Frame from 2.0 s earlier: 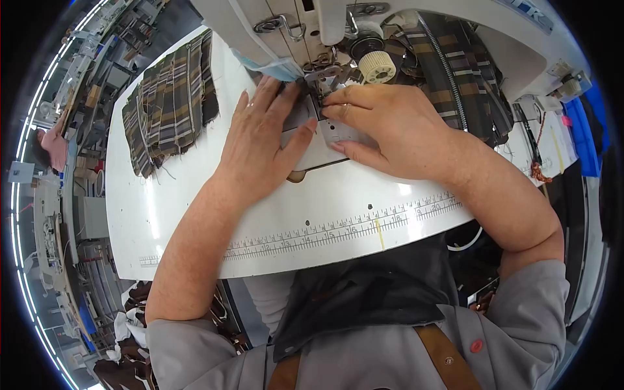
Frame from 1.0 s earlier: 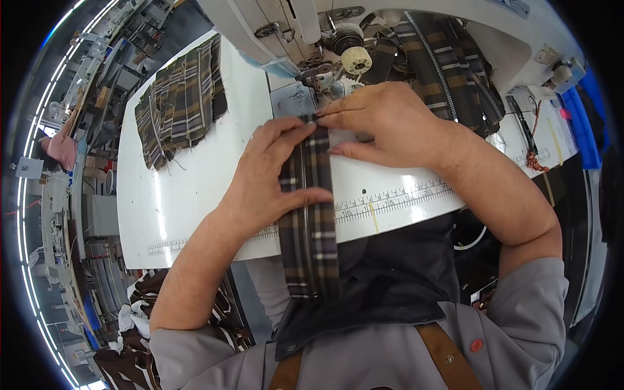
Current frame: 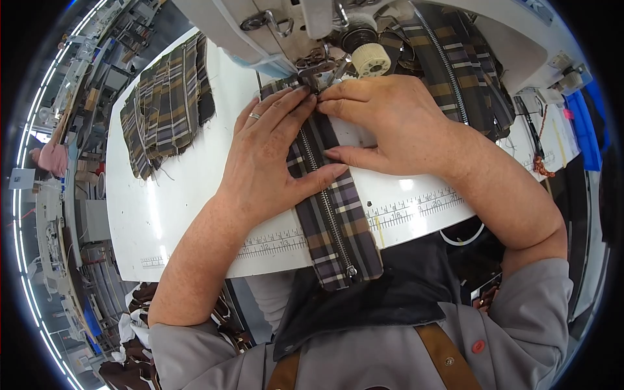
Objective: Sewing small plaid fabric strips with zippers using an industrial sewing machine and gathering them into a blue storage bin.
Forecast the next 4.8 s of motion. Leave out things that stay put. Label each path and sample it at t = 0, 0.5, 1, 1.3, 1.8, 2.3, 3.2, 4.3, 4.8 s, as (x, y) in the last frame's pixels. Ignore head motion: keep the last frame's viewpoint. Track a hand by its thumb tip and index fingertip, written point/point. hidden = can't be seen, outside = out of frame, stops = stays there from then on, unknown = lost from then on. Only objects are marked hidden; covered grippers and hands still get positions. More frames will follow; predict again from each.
plaid fabric strip with zipper: (322, 190) (306, 151) (302, 122) (276, 87) (214, 87) (166, 93) (163, 104) stops
plaid fabric strip with zipper: (449, 66) (449, 66) (449, 66) (449, 66) (449, 66) (448, 94) (410, 188) (325, 205) (326, 201)
left hand: (328, 166)/(309, 99) (334, 169)/(307, 104) (324, 154)/(309, 106) (301, 128)/(298, 94) (274, 96)/(288, 82) (181, 160)/(182, 136) (310, 142)/(305, 110) (311, 144)/(312, 108) (311, 140)/(312, 104)
right hand: (337, 151)/(331, 108) (339, 151)/(330, 108) (340, 146)/(329, 108) (336, 143)/(329, 107) (353, 112)/(365, 101) (411, 37)/(435, 9) (414, 117)/(417, 84) (343, 162)/(337, 117) (343, 159)/(338, 112)

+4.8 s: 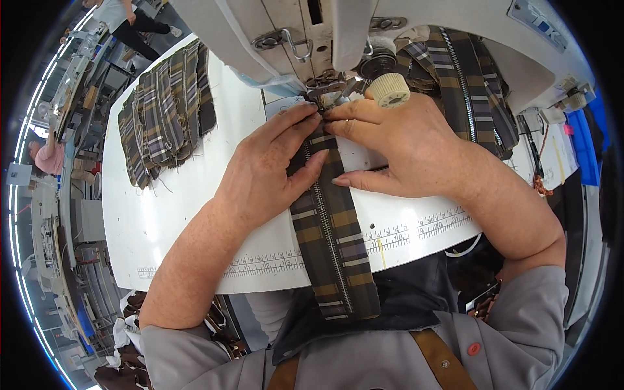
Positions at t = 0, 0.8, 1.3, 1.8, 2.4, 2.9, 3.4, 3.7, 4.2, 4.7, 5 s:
plaid fabric strip with zipper: (330, 222) (314, 175) (304, 141) (274, 98) (244, 144) (310, 241) (327, 226) (325, 222) (328, 213) (317, 184) (313, 163)
left hand: (314, 156)/(316, 119) (318, 163)/(315, 119) (316, 161)/(313, 115) (317, 153)/(305, 106) (246, 205)/(238, 171) (282, 243)/(299, 229) (327, 236)/(315, 127) (324, 223)/(313, 121) (322, 210)/(314, 118) (321, 204)/(313, 117) (319, 188)/(311, 117)
right hand: (347, 177)/(343, 129) (344, 170)/(339, 126) (345, 172)/(336, 127) (345, 172)/(337, 128) (342, 156)/(338, 124) (336, 170)/(329, 141) (342, 177)/(336, 138) (342, 169)/(339, 131) stops

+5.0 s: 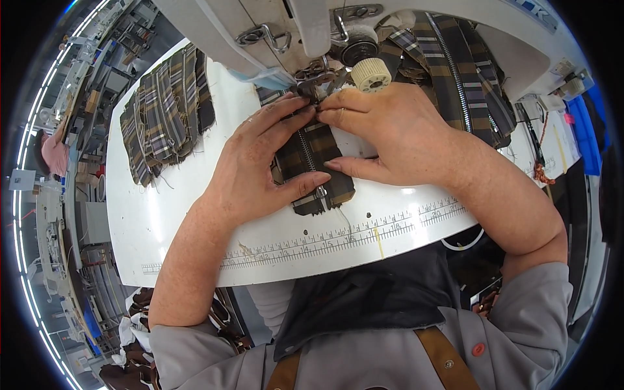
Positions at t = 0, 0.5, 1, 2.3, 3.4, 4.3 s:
plaid fabric strip with zipper: (308, 154) (297, 122) (293, 103) (272, 115) (165, 105) (162, 114)
plaid fabric strip with zipper: (454, 71) (454, 71) (454, 71) (454, 71) (454, 71) (464, 98)
left hand: (317, 180)/(307, 111) (303, 149)/(303, 110) (293, 120)/(293, 97) (281, 175)/(298, 161) (231, 143)/(221, 101) (344, 151)/(338, 114)
right hand: (339, 163)/(334, 119) (338, 160)/(332, 119) (337, 159)/(331, 118) (342, 147)/(328, 124) (353, 159)/(334, 141) (425, 47)/(443, 14)

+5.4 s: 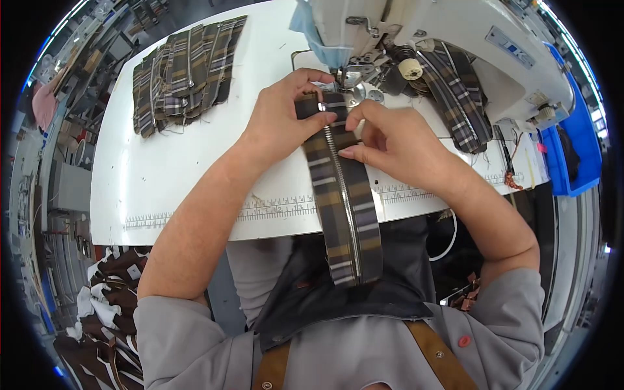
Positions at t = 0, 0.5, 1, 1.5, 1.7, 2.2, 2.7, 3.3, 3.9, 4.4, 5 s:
plaid fabric strip with zipper: (341, 190) (341, 187) (339, 182) (336, 161) (332, 145) (330, 117) (311, 72) (290, 48) (293, 202) (325, 181) (335, 180)
left hand: (331, 124)/(330, 84) (334, 139)/(330, 110) (329, 128)/(331, 101) (327, 131)/(332, 97) (328, 132)/(331, 98) (329, 132)/(330, 97) (327, 123)/(323, 90) (318, 108)/(314, 77) (247, 209)/(278, 183) (330, 187)/(327, 107) (339, 180)/(330, 98)
right hand: (348, 159)/(353, 129) (348, 151)/(350, 112) (345, 142)/(349, 107) (347, 143)/(346, 104) (347, 142)/(346, 103) (347, 141)/(347, 106) (346, 141)/(347, 107) (351, 131)/(349, 107) (353, 124)/(349, 105) (351, 144)/(347, 113) (349, 139)/(350, 108)

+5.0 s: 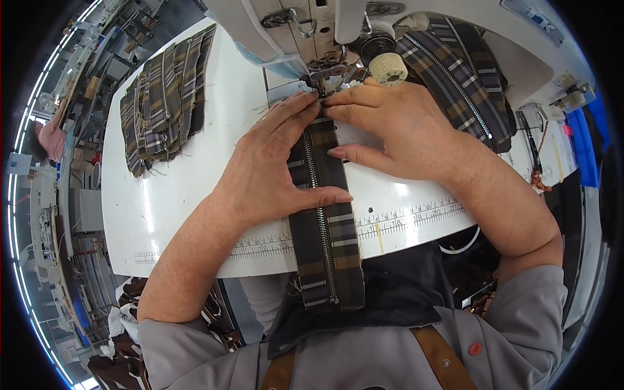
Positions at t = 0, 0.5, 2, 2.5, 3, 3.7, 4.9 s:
plaid fabric strip with zipper: (323, 210) (319, 172) (293, 95) (159, 97) (155, 106) stops
plaid fabric strip with zipper: (454, 84) (454, 84) (454, 84) (441, 90) (449, 171) (311, 218) (320, 181)
left hand: (335, 198)/(313, 104) (338, 188)/(314, 109) (272, 104)/(294, 82) (150, 134)/(163, 119) (367, 146)/(347, 98) (306, 169)/(312, 122) (327, 178)/(314, 102)
right hand: (340, 153)/(338, 113) (339, 158)/(336, 113) (364, 112)/(367, 97) (404, 51)/(425, 24) (446, 106)/(446, 83) (343, 168)/(336, 120) (340, 162)/(334, 112)

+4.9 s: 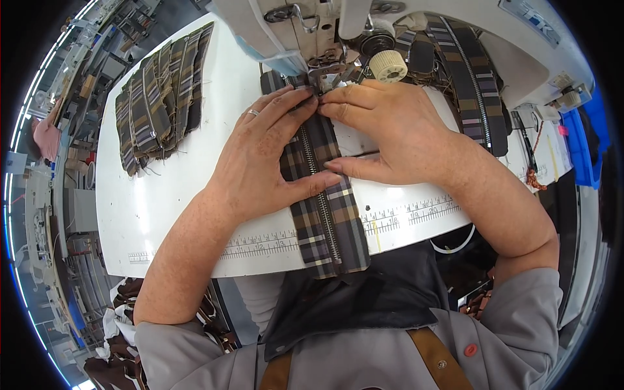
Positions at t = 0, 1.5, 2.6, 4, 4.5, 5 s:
plaid fabric strip with zipper: (317, 180) (288, 90) (330, 223) (323, 202) (319, 190) (309, 149)
left hand: (323, 177)/(311, 101) (301, 121)/(293, 81) (322, 212)/(322, 168) (319, 200)/(315, 104) (309, 182)/(313, 98) (316, 177)/(313, 103)
right hand: (336, 161)/(331, 111) (338, 147)/(335, 113) (340, 156)/(329, 123) (338, 157)/(335, 112) stops

